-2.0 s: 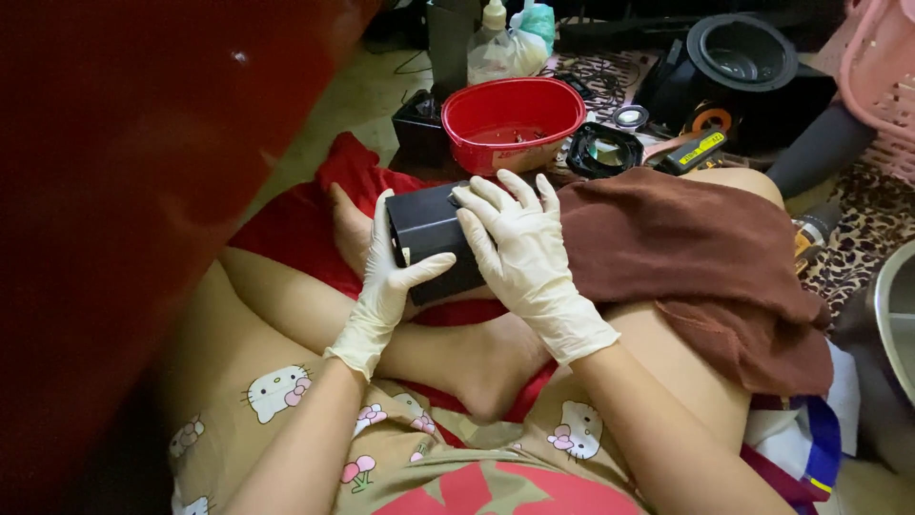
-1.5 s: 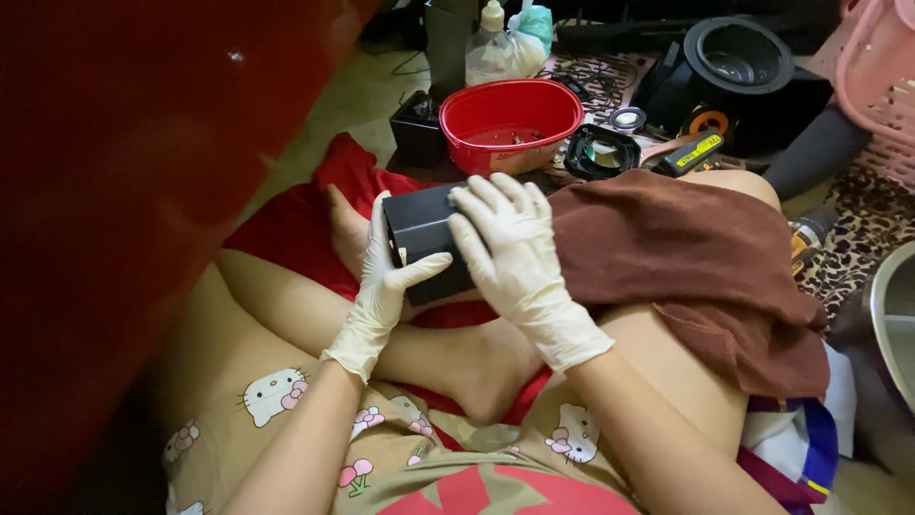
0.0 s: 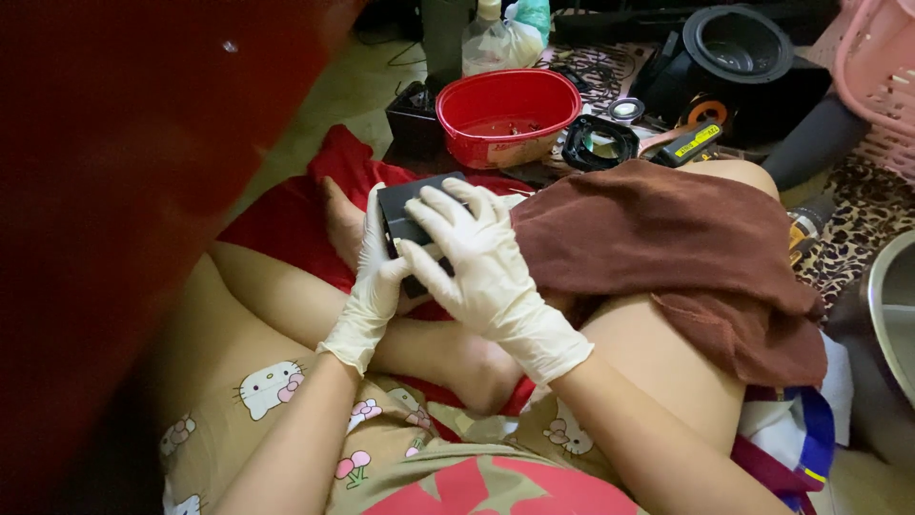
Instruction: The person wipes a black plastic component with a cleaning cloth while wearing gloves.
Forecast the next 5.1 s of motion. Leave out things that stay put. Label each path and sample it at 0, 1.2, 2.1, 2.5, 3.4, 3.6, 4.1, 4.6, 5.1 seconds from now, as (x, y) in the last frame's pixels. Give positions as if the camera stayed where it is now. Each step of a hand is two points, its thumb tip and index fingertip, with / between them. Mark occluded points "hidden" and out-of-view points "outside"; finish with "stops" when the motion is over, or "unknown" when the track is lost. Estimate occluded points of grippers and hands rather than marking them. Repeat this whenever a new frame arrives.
black plastic box-shaped component: (423, 229) (425, 231) (426, 226) (421, 228) (437, 254) (442, 250) (442, 243) (440, 242) (450, 246)
small whitish cleaning cloth: hidden (454, 190) (401, 214) (412, 185) (425, 197) (444, 190) (430, 181) hidden hidden
left hand: (429, 249)/(380, 177) (450, 246)/(382, 177) (429, 250)/(379, 182) (440, 246)/(375, 180) (443, 230)/(399, 195) (444, 225)/(393, 179) (492, 297)/(416, 181) (482, 280)/(423, 180) (483, 272)/(426, 183)
right hand: (400, 254)/(406, 204) (445, 218)/(448, 186) (393, 264)/(392, 211) (411, 252)/(406, 186) (439, 222)/(425, 186) (459, 204)/(439, 176) (427, 217)/(428, 175) stops

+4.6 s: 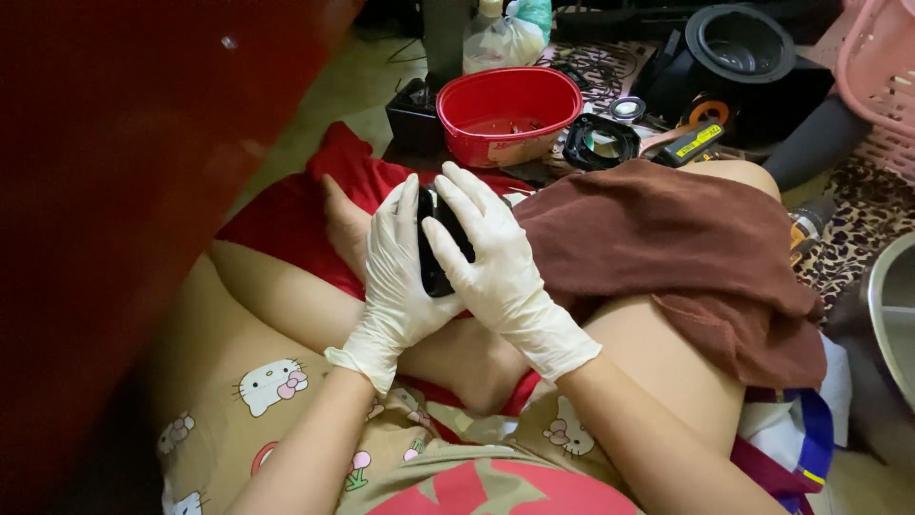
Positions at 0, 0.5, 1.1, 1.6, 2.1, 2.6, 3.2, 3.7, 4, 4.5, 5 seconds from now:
right hand: (429, 227)/(435, 177) (433, 222)/(437, 174) (432, 219)/(432, 178) (424, 224)/(423, 183) (434, 217)/(434, 179) (453, 212)/(449, 181) (448, 219)/(448, 189) (442, 229)/(440, 189) (456, 216)/(453, 190) (442, 221)/(436, 189) (439, 212)/(425, 189)

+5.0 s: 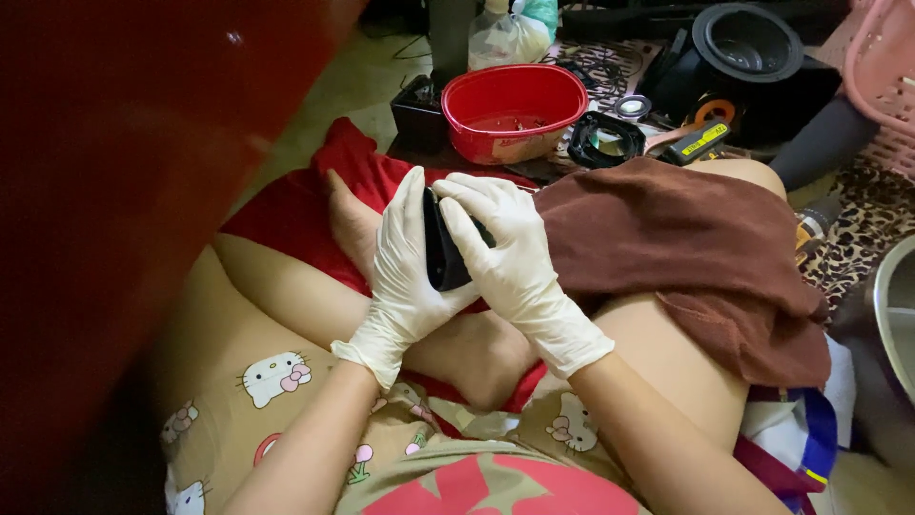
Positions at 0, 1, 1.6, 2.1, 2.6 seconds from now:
black plastic box-shaped component: (450, 239) (454, 234) (437, 221) stops
left hand: (490, 272)/(422, 176) (500, 265)/(426, 169) (455, 248)/(397, 172) (440, 248)/(389, 172) (460, 244)/(399, 169)
right hand: (442, 204)/(429, 181) (453, 198)/(442, 176) (425, 223)/(413, 203) stops

